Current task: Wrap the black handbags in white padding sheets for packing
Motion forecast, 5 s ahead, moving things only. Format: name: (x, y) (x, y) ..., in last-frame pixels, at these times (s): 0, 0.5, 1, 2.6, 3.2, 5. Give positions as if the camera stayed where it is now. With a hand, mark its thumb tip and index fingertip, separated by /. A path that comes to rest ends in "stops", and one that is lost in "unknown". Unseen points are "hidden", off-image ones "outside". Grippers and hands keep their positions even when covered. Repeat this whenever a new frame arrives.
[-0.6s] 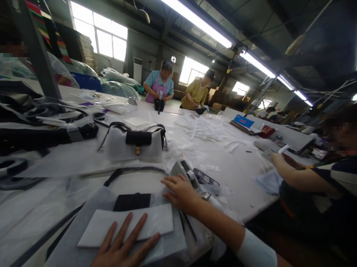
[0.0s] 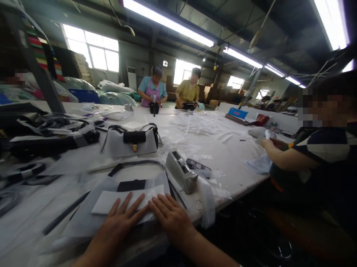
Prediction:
translucent white wrapping strip: (156, 193) (152, 210) (152, 213) (150, 212) (157, 194) (156, 189)
left hand: (123, 218)/(150, 205) (136, 222)/(151, 202) (132, 226)/(155, 201) (136, 214)/(155, 199) (141, 208)/(155, 198) unknown
right hand: (156, 215)/(148, 203) (156, 217)/(150, 206) (157, 215)/(151, 206) (160, 251)/(155, 245) (153, 186)/(150, 183) (157, 186)/(152, 180)

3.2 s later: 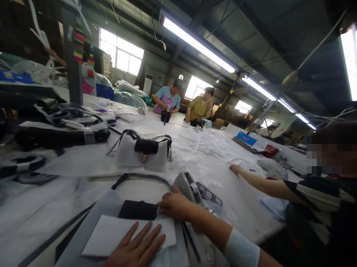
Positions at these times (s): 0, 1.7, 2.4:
translucent white wrapping strip: (162, 226) (167, 224) (171, 243)
right hand: (159, 214)/(156, 208) (169, 220)/(163, 209) outside

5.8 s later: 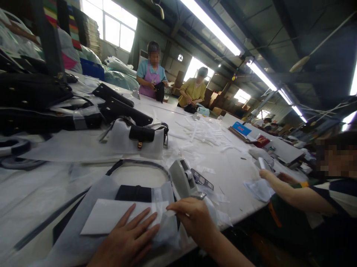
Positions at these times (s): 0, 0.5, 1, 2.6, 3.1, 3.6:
translucent white wrapping strip: (163, 219) (160, 213) (159, 213) (160, 209) stops
piece of clear tape: hidden hidden hidden (202, 184) (202, 200) (198, 221)
right hand: (172, 208)/(166, 209) (158, 201)/(157, 200) (155, 202)/(157, 201) (204, 184)/(202, 187) (205, 199)/(202, 205) (200, 219)/(195, 223)

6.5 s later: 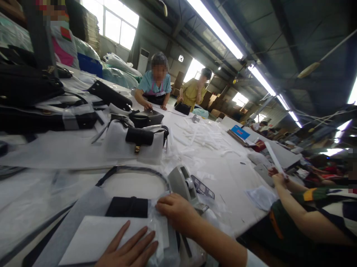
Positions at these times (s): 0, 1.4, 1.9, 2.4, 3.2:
left hand: (147, 262)/(159, 246) outside/(120, 243) (76, 265)/(113, 246) (56, 261)/(89, 243) outside/(85, 252)
right hand: (159, 215)/(154, 213) outside/(127, 265) (126, 262)/(118, 242) (122, 259)/(114, 237) (120, 252)/(105, 242)

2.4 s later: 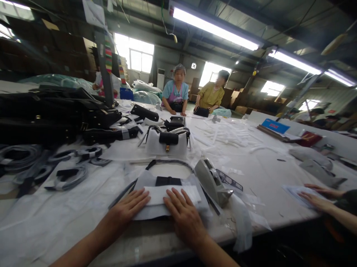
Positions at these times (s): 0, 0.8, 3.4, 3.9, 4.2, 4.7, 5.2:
black handbag wrapped in white padding: (165, 195) (164, 195) hidden hidden hidden (166, 193) (164, 187)
translucent white wrapping strip: (190, 193) (190, 193) (190, 193) (190, 193) (190, 193) (190, 190) (188, 181)
piece of clear tape: hidden hidden (239, 226) (202, 225) (188, 233) (171, 228) (172, 223)
right hand: (170, 213)/(163, 198) (167, 210)/(158, 200) (232, 222)/(229, 212) (195, 218)/(194, 213) (179, 229)/(179, 223) (162, 234)/(164, 224) (162, 231)/(163, 220)

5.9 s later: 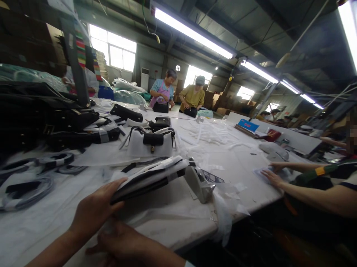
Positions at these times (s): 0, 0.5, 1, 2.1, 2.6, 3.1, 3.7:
black handbag wrapped in white padding: (148, 179) (149, 182) (149, 180) (144, 192) stops
translucent white wrapping strip: hidden hidden hidden (145, 168) (132, 168) (123, 173) (121, 175)
left hand: (117, 197)/(124, 178) (115, 198)/(125, 180) (117, 198)/(125, 180) (118, 218)/(135, 204) unknown
right hand: (93, 251)/(101, 221) (150, 237)/(143, 222) (140, 209)/(140, 200) (145, 171)/(145, 170) (130, 164)/(135, 166) (125, 171)/(125, 164) (118, 161)/(121, 160)

